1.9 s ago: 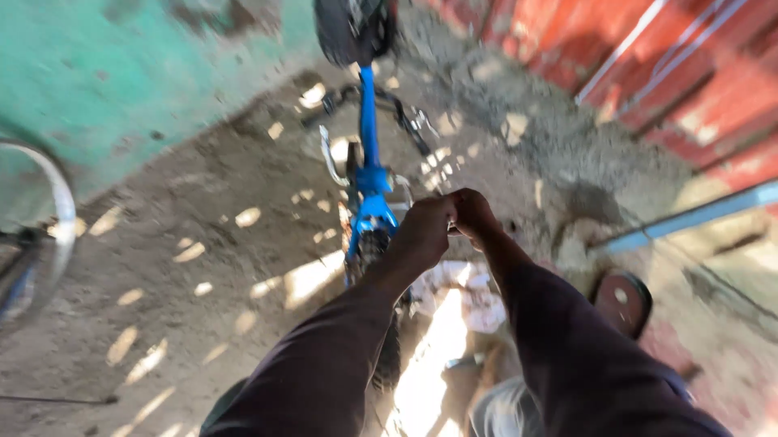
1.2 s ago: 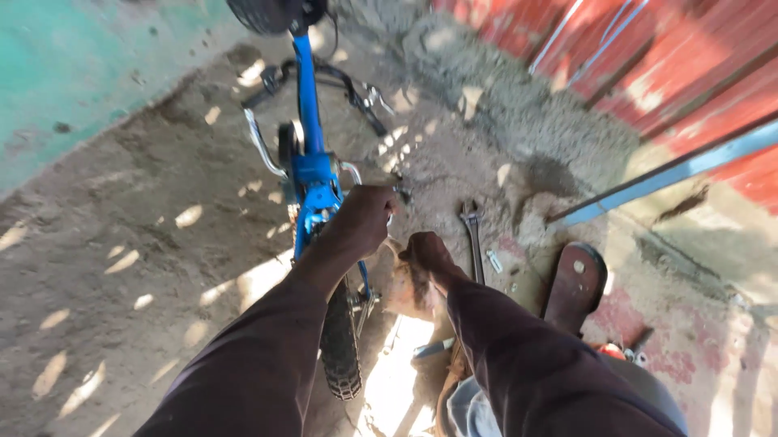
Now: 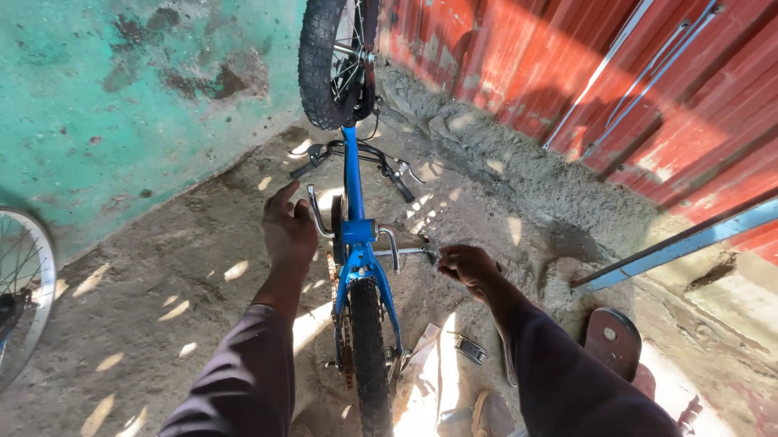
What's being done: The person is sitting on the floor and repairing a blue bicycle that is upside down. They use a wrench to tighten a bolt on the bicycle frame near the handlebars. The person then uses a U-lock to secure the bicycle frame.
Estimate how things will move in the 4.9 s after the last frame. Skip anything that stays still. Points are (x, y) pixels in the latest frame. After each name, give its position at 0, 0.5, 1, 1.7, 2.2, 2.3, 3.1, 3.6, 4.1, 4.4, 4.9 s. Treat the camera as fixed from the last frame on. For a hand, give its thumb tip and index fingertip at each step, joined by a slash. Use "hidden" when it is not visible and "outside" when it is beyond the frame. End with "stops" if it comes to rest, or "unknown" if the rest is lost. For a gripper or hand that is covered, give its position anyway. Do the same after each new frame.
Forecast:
silver ring nut: (436, 260) (397, 272) (398, 273) (391, 238) (379, 233) stops
left hand: (301, 204)/(298, 186) (325, 210)/(315, 206) (329, 212)/(314, 211) stops
right hand: (442, 261)/(443, 251) (404, 281)/(398, 265) (399, 283)/(398, 268) (387, 252)/(392, 244) (395, 242)/(383, 220) (394, 239)/(382, 220) (381, 233)/(378, 220) (385, 223)/(380, 213) (391, 231)/(378, 226) (383, 230)/(377, 221) (386, 224)/(381, 227)

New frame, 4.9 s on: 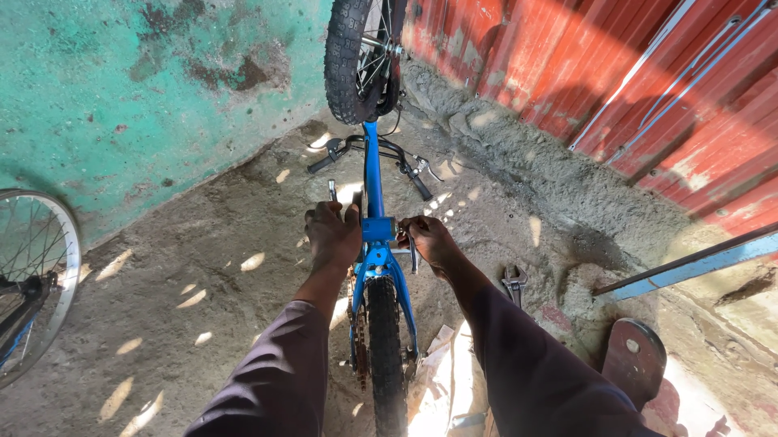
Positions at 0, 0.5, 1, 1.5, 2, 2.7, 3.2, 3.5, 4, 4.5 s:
left hand: (350, 205)/(337, 207) (348, 203)/(339, 209) (348, 204)/(338, 209) (348, 203)/(338, 208) (351, 203)/(339, 208) (350, 204)/(339, 208) (348, 202)/(337, 207) (348, 203)/(337, 208) (349, 202)/(338, 206) (366, 214)/(343, 211)
right hand: (406, 222)/(400, 225) (403, 230)/(399, 220) (401, 234)/(399, 219) (407, 232)/(398, 223) (405, 228)/(400, 220) (400, 236)/(396, 220) (409, 228)/(398, 228) (410, 212)/(401, 199) (408, 222)/(403, 212) (413, 246)/(404, 232)

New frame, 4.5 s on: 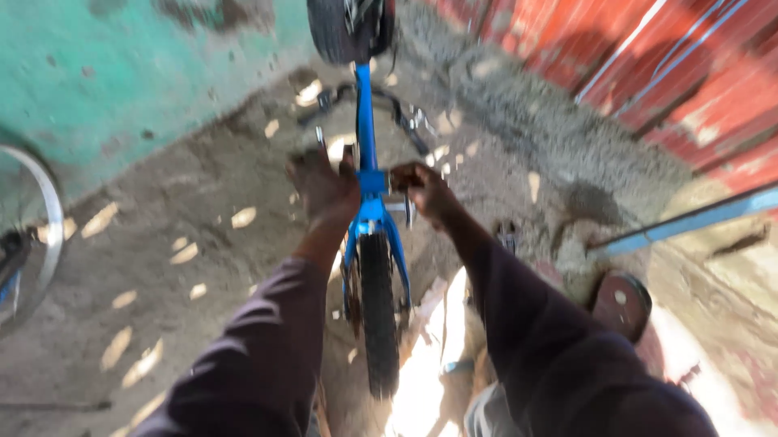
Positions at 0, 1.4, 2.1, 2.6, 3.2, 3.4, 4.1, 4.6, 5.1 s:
small blue bicycle: (371, 181) (346, 149) (351, 142) (365, 138) (347, 149) (356, 143) (354, 154) stops
silver ring nut: (393, 181) hidden hidden hidden hidden hidden (360, 167) stops
stained white rag: (438, 322) (353, 154) (333, 149) (348, 153) (359, 145) (344, 155) (399, 169) (381, 247) (381, 247)
left hand: (351, 155)/(327, 152) (343, 225)/(346, 222) (306, 192)/(297, 204) (312, 195)/(301, 193) (346, 252)/(303, 194) (347, 249)/(304, 195) (346, 248)/(305, 195) (339, 243)/(303, 192) (338, 241)/(305, 194)
right hand: (404, 189)/(393, 174) (360, 162)/(366, 144) (335, 161)/(355, 153) (360, 154)/(367, 160) (371, 146)/(365, 168) (349, 154)/(359, 165) (403, 172)/(420, 175) (355, 210)/(354, 226) (369, 184)/(381, 176)

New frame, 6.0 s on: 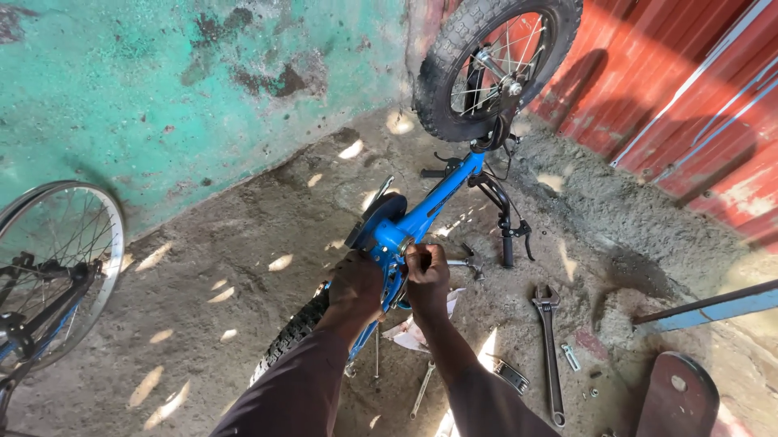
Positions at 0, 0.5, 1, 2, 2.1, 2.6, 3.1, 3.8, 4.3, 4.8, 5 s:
small blue bicycle: (400, 233) (402, 232) (353, 207) (387, 211) (389, 207) (383, 203) (388, 208) stops
silver ring nut: (406, 245) (410, 242) (388, 216) stops
large adjustable wrench: (551, 353) (551, 353) (510, 323) (537, 307) (521, 289) (431, 281) (416, 268) (428, 277) (435, 281) (431, 278) (437, 273)
left hand: (378, 310)/(353, 264) (375, 303)/(351, 261) (338, 283)/(304, 230) (353, 287)/(334, 243) (361, 291)/(345, 242) (384, 262)/(368, 253) (393, 263)/(377, 252) (391, 266)/(375, 258) stops
right hand: (416, 249)/(416, 253) (408, 247)/(417, 243) (499, 295)/(506, 294) (524, 314)/(528, 314) (509, 291)/(510, 282) (411, 270)/(401, 282) (405, 264)/(394, 264) (421, 260)/(408, 276) (424, 263)/(416, 285) (420, 264)/(412, 268) (429, 255)/(421, 257)

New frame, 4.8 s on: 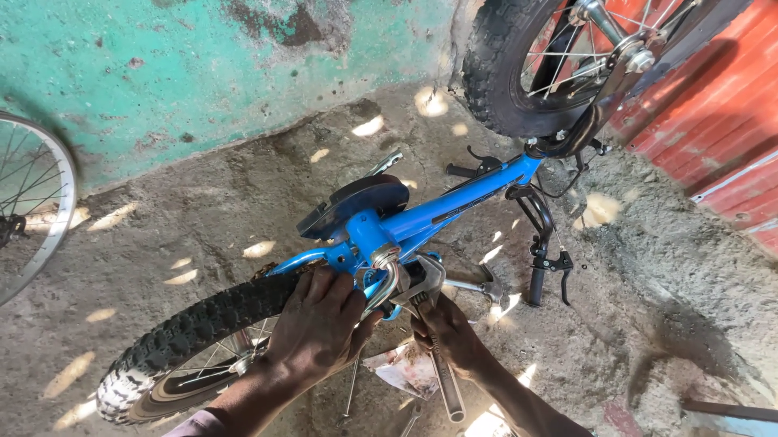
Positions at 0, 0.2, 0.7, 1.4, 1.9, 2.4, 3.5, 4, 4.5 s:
large adjustable wrench: (435, 336) (445, 336) (443, 346) (427, 330) (411, 313) (421, 327) (413, 317) (415, 307) (459, 260)
right hand: (424, 307)/(413, 307) (439, 300)/(427, 300) (437, 307)/(422, 335) (414, 306)/(404, 322) (403, 301)/(400, 315) (418, 303)/(409, 316) (405, 300)/(399, 315) (407, 293)/(392, 300) (422, 275)/(419, 265)

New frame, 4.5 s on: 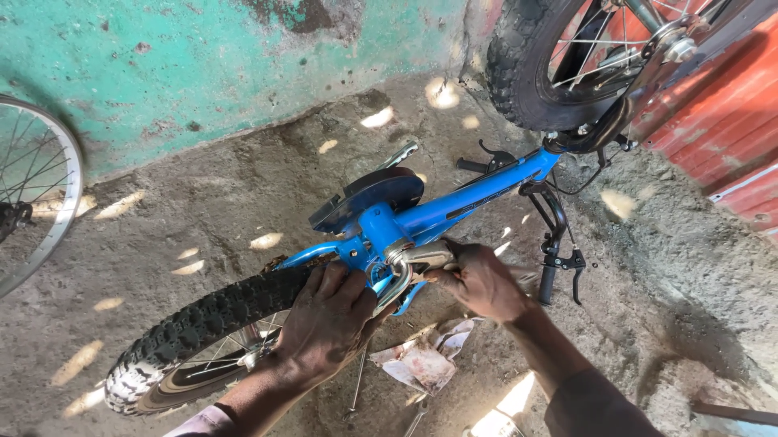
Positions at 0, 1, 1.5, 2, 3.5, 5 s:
large adjustable wrench: (468, 261) (425, 308) (423, 292) (498, 237) (425, 295) (435, 324)
left hand: (393, 310)/(368, 304) (386, 310)/(377, 291) (384, 313)/(379, 290) (387, 314)/(366, 306) (390, 315)/(369, 308) (389, 314)/(375, 297)
right hand: (431, 274)/(427, 264) (416, 292)/(404, 297) (411, 282)/(398, 291) (436, 266)/(456, 244) (416, 285)/(404, 294) (431, 298)/(423, 311)

